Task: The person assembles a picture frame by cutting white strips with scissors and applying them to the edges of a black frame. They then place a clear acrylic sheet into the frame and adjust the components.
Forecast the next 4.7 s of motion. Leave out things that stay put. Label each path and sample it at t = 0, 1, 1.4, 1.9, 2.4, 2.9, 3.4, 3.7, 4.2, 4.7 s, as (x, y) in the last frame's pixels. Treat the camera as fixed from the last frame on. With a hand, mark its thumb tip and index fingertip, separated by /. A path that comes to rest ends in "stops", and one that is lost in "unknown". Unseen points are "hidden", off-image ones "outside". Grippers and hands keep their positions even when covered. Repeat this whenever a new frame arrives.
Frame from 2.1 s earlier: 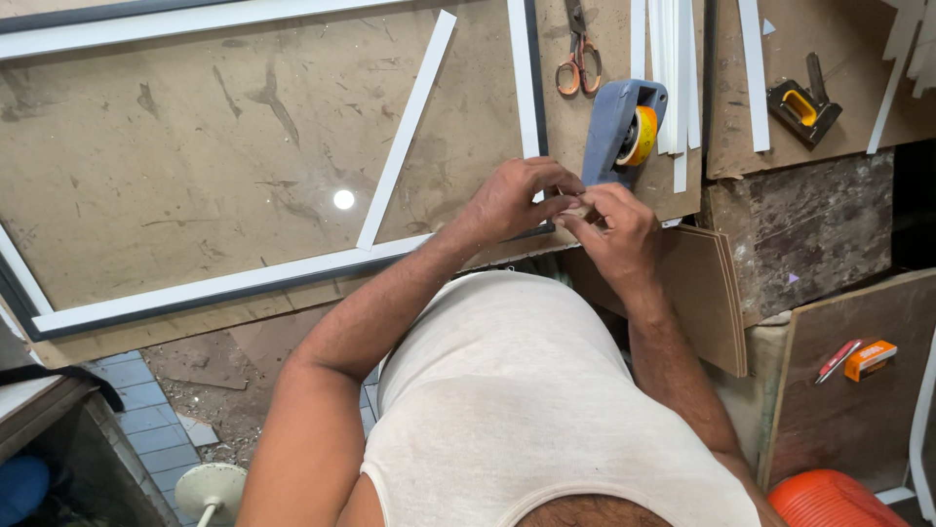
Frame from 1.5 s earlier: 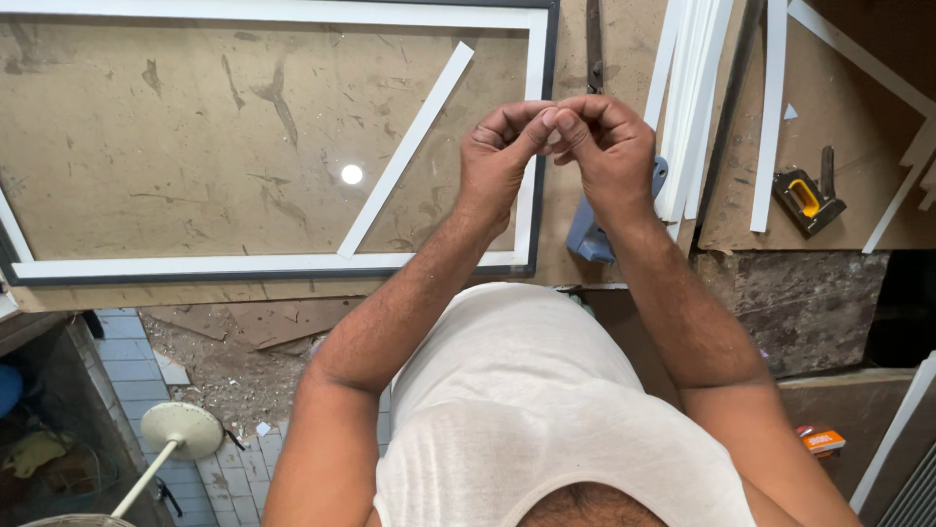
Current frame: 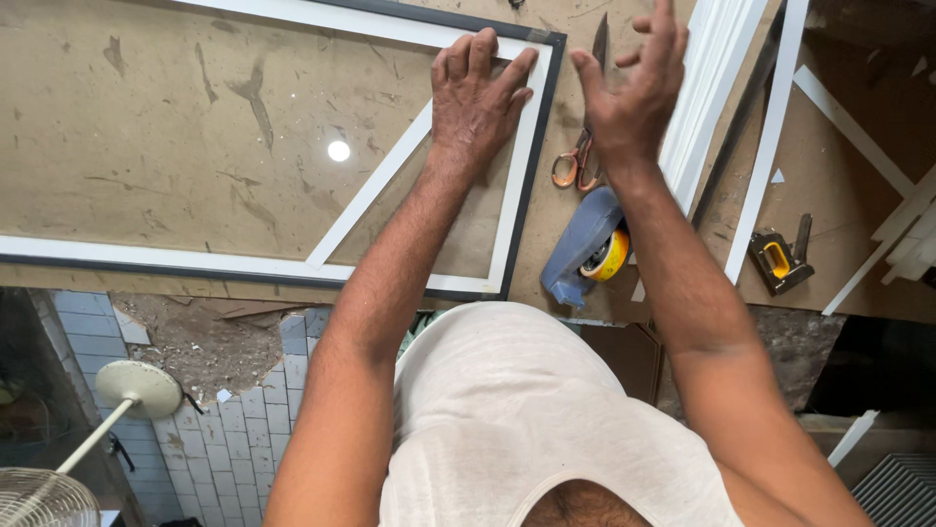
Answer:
short white strip: (386, 170) (381, 172) (379, 173) (370, 182) (312, 172) (44, 164) outside outside outside outside
right hand: (577, 53)/outside (584, 284)/(575, 283) (596, 284)/(581, 285) (561, 312)/(549, 317) (518, 332)/(519, 341) (85, 281)/(111, 249) outside outside outside outside/(11, 227)

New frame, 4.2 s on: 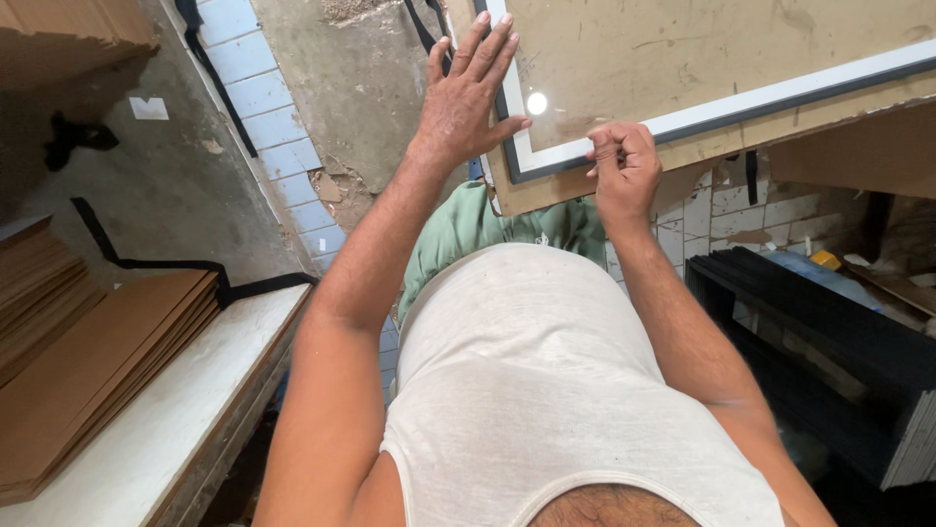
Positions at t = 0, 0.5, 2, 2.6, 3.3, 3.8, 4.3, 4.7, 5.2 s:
short white strip: (502, 29) (501, 26) outside (490, 15) stops
left hand: (523, 125)/(511, 37) (523, 143)/(511, 39) (512, 147)/(502, 34) (567, 175)/(504, 119) (577, 168)/(508, 132) (571, 177)/(490, 143) (753, 4)/outside outside outside
right hand: (593, 133)/(591, 135) (544, 165)/(562, 128) (532, 181)/(537, 168) outside outside outside outside (665, 8)/outside outside

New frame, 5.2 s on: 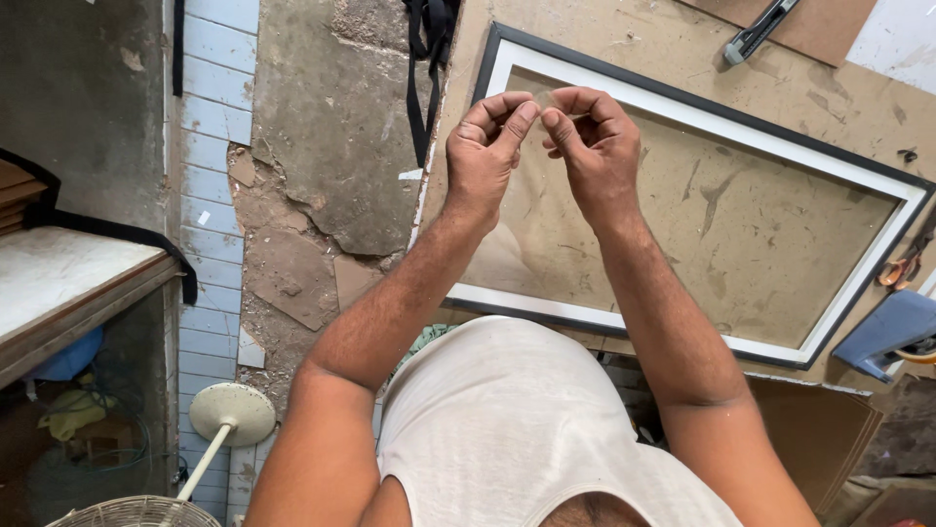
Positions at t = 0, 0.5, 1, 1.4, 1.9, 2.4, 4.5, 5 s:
left hand: (529, 112)/(527, 102) (528, 113)/(517, 76) (540, 126)/(516, 62) (549, 126)/(518, 59) (544, 117)/(526, 49) (563, 130)/(538, 41) (742, 482)/(765, 462) (761, 525)/(766, 499)
right hand: (546, 118)/(557, 98) (537, 50)/(542, 57) (505, 37)/(518, 37) (502, 42)/outside (497, 72)/(503, 21) (518, 44)/(537, 18) outside unknown

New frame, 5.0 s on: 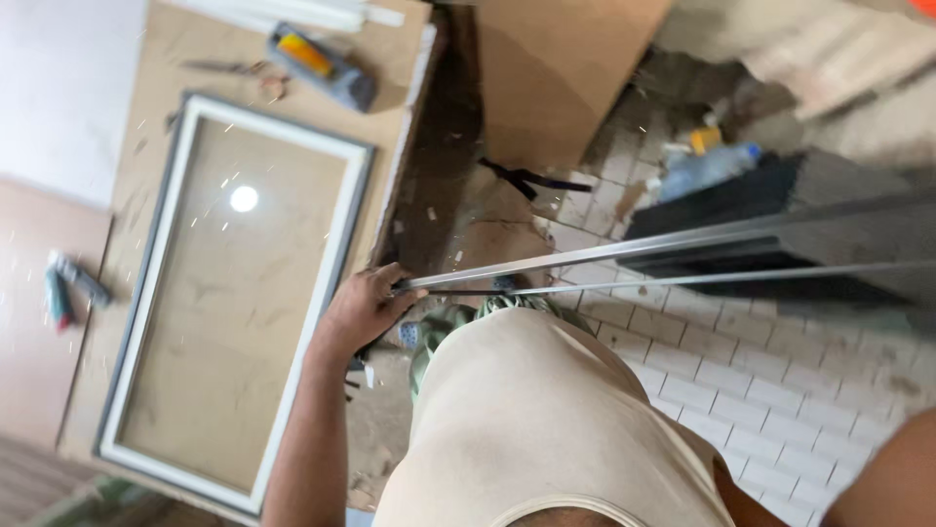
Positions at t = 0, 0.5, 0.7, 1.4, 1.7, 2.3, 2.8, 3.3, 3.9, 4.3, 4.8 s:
black rectangular picture frame: (687, 252) (185, 276) (178, 313) (211, 320) (218, 323) (226, 329) (226, 329) hidden hidden hidden hidden
left hand: (423, 300)/(408, 282) outside (196, 517)/(185, 514) (246, 522)/(218, 525) outside (510, 410)/(511, 436) (673, 440)/(688, 442) (863, 391)/(870, 374) (839, 398)/(838, 388) outside outside

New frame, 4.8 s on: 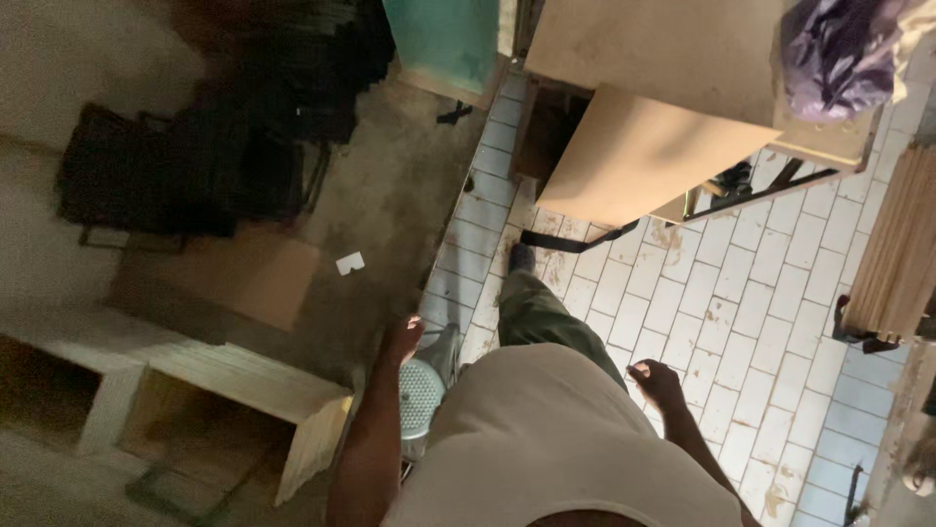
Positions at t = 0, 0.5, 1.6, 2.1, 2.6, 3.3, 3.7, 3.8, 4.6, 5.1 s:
clear acrylic sheet: (443, 37) (443, 37) outside outside outside outside outside outside outside outside
left hand: (426, 317)/(419, 308) (401, 72)/(397, 72) outside outside (467, 30)/(465, 35) (612, 309)/(628, 308) (766, 439)/(713, 427) (810, 512)/(783, 511) outside outside
right hand: (618, 356)/(625, 357) (521, 16)/(532, 19) outside outside (482, 60)/(491, 65) outside outside outside outside outside

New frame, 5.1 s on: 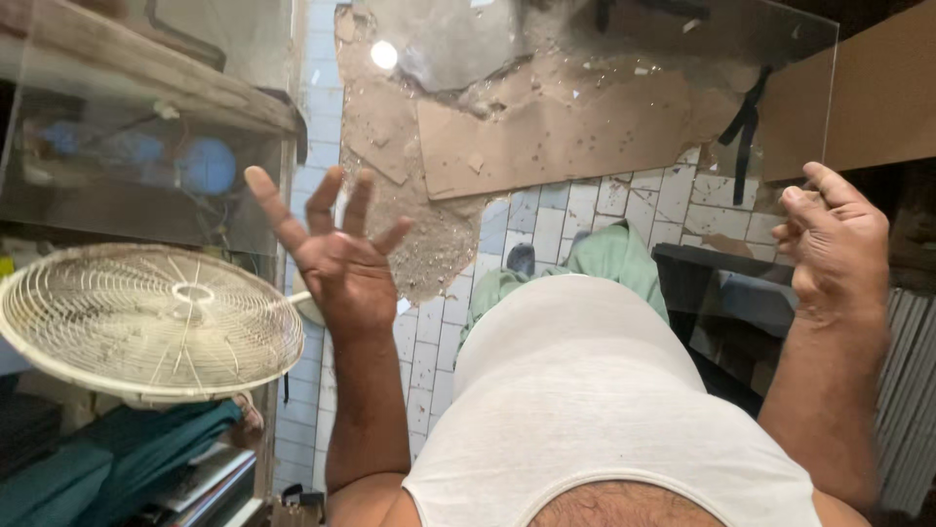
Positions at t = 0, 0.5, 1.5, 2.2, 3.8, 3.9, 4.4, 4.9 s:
clear acrylic sheet: (424, 139) outside outside outside outside outside outside outside
left hand: (343, 244)/(262, 184) outside outside outside outside outside outside outside
right hand: (786, 192)/(803, 164) outside outside outside outside outside outside outside

